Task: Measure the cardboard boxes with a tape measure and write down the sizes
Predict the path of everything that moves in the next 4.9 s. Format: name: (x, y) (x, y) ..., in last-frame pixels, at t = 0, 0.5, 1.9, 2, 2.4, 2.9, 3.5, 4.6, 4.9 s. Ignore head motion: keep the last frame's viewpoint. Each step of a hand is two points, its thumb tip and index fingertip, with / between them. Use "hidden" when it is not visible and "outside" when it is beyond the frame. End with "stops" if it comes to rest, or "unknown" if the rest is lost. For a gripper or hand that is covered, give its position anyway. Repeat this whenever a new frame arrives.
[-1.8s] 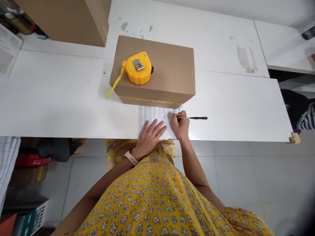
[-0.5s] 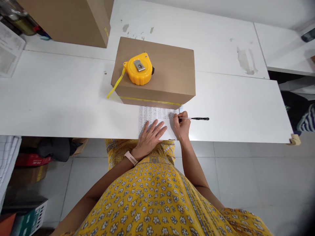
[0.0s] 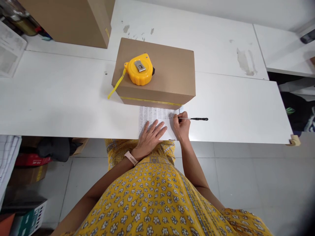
yellow tape measure: (140, 69) (140, 69) (138, 68) (138, 69) (159, 135) (120, 97) (101, 53) (138, 110) (156, 113)
left hand: (162, 140)/(166, 128) (162, 140)/(167, 128) (150, 86)/(141, 61) (150, 82)/(140, 55) (168, 146)/(166, 122) (121, 104)/(121, 83) (94, 38)/(100, 42) (141, 124)/(145, 106) (168, 124)/(167, 118)
right hand: (175, 114)/(178, 119) (175, 115)/(178, 120) (198, 120)/(195, 110) (198, 118)/(195, 110) (188, 131)/(179, 126) (206, 107)/(202, 110) (191, 67)/(192, 68) (196, 40)/(192, 53) (166, 40)/(169, 49)

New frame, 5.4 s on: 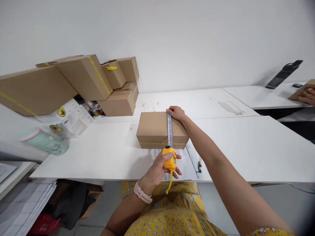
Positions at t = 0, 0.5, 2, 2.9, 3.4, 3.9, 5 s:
yellow tape measure: (169, 158) (133, 147) (169, 158) (161, 174) (169, 191) (162, 157) (156, 126)
cardboard box with yellow tape: (162, 130) (162, 130) (163, 117) (165, 131) (164, 129) stops
left hand: (173, 153)/(176, 154) (140, 148)/(134, 141) (176, 161)/(172, 153) (169, 184)/(161, 164) (174, 209)/(171, 176) (170, 167)/(163, 146) (185, 180)/(189, 169)
right hand: (166, 109)/(168, 113) (194, 128)/(189, 125) (178, 104)/(168, 102) (174, 140)/(176, 132) (208, 148)/(201, 153) (202, 156)/(205, 163) (190, 157)/(189, 155)

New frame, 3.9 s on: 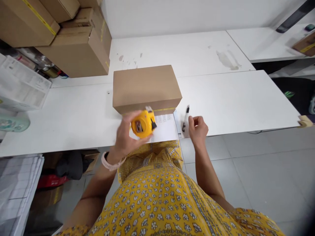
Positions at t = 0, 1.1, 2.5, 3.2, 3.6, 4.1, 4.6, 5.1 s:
yellow tape measure: (143, 124) (136, 88) stops
black and clear pen: (186, 118) (185, 127) (185, 119) stops
left hand: (152, 133)/(142, 112) (169, 139)/(173, 130) stops
right hand: (188, 117)/(189, 123) (175, 120)/(174, 118) (170, 118)/(174, 122) stops

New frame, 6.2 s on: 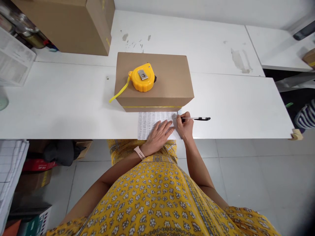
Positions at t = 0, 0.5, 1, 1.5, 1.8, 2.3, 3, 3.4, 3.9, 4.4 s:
yellow tape measure: (143, 77) (143, 77) (143, 77) (155, 97) (160, 157) (128, 134) (93, 75) (100, 74) (103, 88) (159, 126)
black and clear pen: (194, 119) (203, 123) (190, 119) (191, 125) stops
left hand: (168, 137)/(174, 128) (169, 138)/(174, 128) (162, 116)/(165, 109) (164, 105)/(158, 86) (168, 164)/(164, 146) (135, 139)/(132, 118) (96, 65)/(98, 67) (101, 62)/(105, 66) (110, 94)/(114, 81) (169, 130)/(169, 123)
right hand: (178, 115)/(181, 120) (186, 113)/(186, 117) (199, 117)/(196, 106) (202, 119)/(198, 113) (170, 150)/(163, 150) (199, 132)/(197, 135) (185, 73)/(187, 70) (183, 72)/(182, 75) (195, 63)/(194, 74) (162, 47)/(161, 57)

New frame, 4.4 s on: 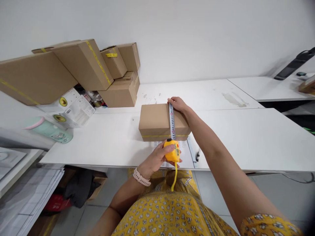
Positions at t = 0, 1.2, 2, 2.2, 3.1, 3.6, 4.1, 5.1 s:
yellow tape measure: (172, 151) (148, 146) (139, 128) (164, 150) (164, 159) (164, 159) (161, 163) (173, 174)
cardboard box with yellow tape: (164, 123) (164, 123) (163, 115) (163, 114) (162, 113) (162, 114) (164, 124) (166, 119)
left hand: (178, 148)/(179, 147) (157, 151)/(150, 138) (147, 130)/(142, 120) (169, 155)/(166, 143) (170, 163)/(166, 153) (170, 169)/(166, 154) (167, 174)/(163, 157) (179, 194)/(171, 159)
right hand: (169, 100)/(169, 105) (199, 98)/(192, 104) (180, 97)/(179, 101) (179, 97)/(175, 100) (176, 102)/(165, 97) (173, 103)/(171, 96) (173, 136)/(176, 128) (189, 160)/(187, 164)

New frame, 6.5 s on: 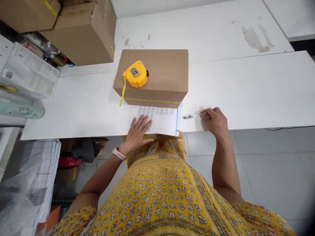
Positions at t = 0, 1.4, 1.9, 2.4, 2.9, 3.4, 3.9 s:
black and clear pen: (195, 115) (184, 115) stops
left hand: (155, 139)/(153, 122) (169, 136)/(168, 121) stops
right hand: (203, 115)/(200, 113) (168, 113)/(171, 113) (168, 113)/(172, 117) stops

